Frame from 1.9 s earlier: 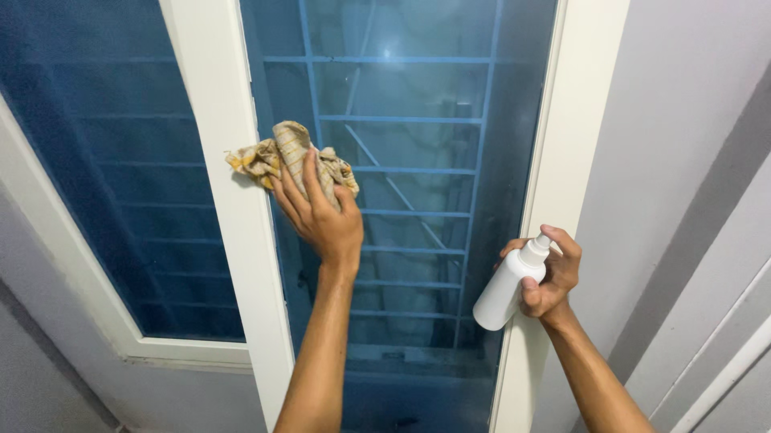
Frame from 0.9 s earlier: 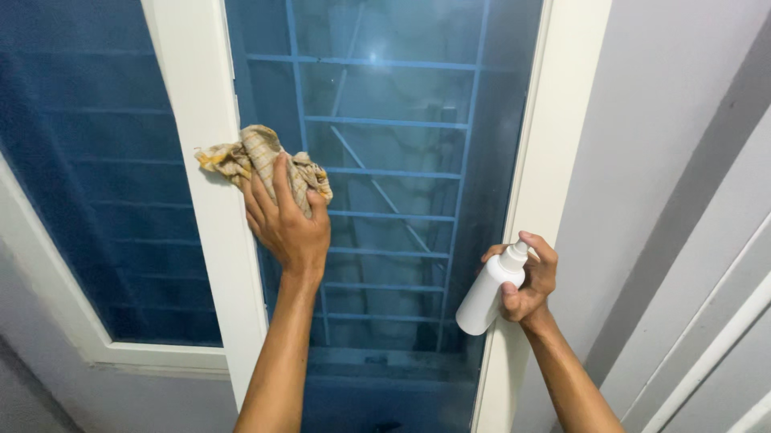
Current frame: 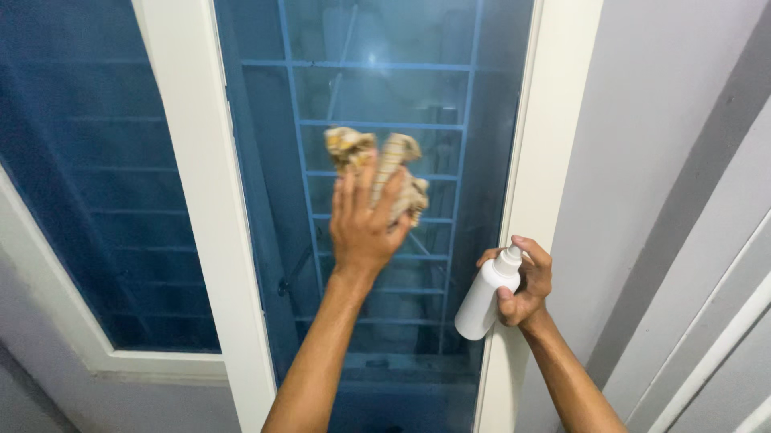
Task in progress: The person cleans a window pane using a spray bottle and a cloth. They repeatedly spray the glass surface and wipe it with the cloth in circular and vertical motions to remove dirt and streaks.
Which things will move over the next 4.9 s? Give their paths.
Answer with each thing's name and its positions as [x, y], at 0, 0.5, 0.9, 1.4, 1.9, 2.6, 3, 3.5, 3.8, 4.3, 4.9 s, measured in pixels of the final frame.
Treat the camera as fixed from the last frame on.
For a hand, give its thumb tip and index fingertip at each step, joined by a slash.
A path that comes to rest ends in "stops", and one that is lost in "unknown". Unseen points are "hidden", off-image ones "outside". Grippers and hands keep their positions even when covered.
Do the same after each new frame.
beige and yellow cloth: [378, 171] [285, 168] [476, 212] [256, 165] [480, 204] [370, 151] [378, 154] [320, 157] [478, 203] [258, 164] [469, 207]
left hand: [402, 217]/[400, 171] [334, 192]/[302, 155] [475, 257]/[495, 220] [306, 191]/[268, 148] [487, 250]/[497, 209] [412, 193]/[380, 141] [409, 199]/[383, 143] [367, 196]/[327, 151] [494, 247]/[499, 197] [307, 199]/[266, 152] [469, 258]/[488, 204]

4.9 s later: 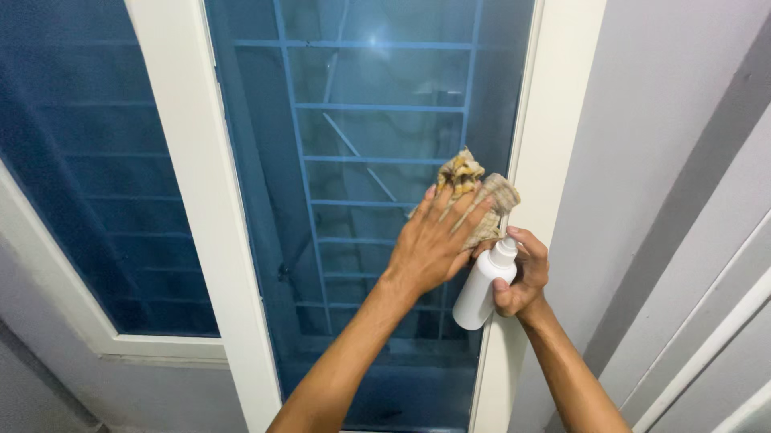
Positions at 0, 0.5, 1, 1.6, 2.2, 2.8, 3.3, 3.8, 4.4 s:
beige and yellow cloth: [472, 197] [260, 155] [449, 199] [289, 157] [380, 172] [356, 166] [365, 199] [316, 192] [264, 154]
white spray bottle: [484, 285] [480, 285] [484, 286] [480, 286] [481, 287] [482, 288] [487, 283] [497, 282] [531, 321]
left hand: [471, 249]/[491, 194] [307, 184]/[258, 139] [454, 254]/[464, 190] [337, 186]/[292, 139] [405, 217]/[391, 160] [397, 202]/[364, 151] [392, 246]/[377, 187] [362, 223]/[325, 179] [304, 195]/[277, 143]
right hand: [496, 276]/[516, 228] [489, 275]/[506, 231] [492, 275]/[509, 229] [488, 273]/[503, 230] [490, 274]/[505, 230] [490, 277]/[506, 230] [503, 273]/[524, 230] [511, 265]/[546, 229] [512, 313]/[544, 291]

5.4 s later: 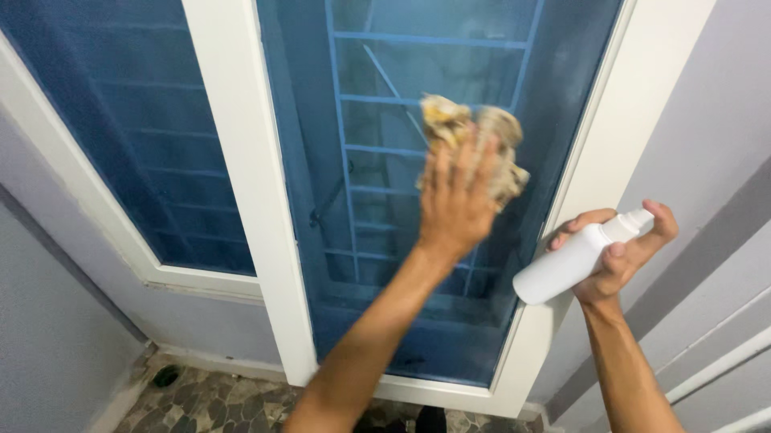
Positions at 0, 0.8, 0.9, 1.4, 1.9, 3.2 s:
beige and yellow cloth: [475, 149] [307, 153] [327, 158] [449, 160] [406, 181] [389, 172]
white spray bottle: [576, 259] [569, 264] [565, 262] [550, 265] [546, 270] [539, 266]
left hand: [488, 191]/[491, 139] [339, 193]/[321, 139] [363, 197]/[340, 145] [458, 202]/[464, 147] [434, 219]/[424, 174] [416, 215]/[411, 161]
right hand: [609, 239]/[638, 210] [602, 250]/[633, 216] [598, 249]/[628, 219] [572, 251]/[602, 213] [563, 262]/[601, 225] [557, 260]/[596, 224]

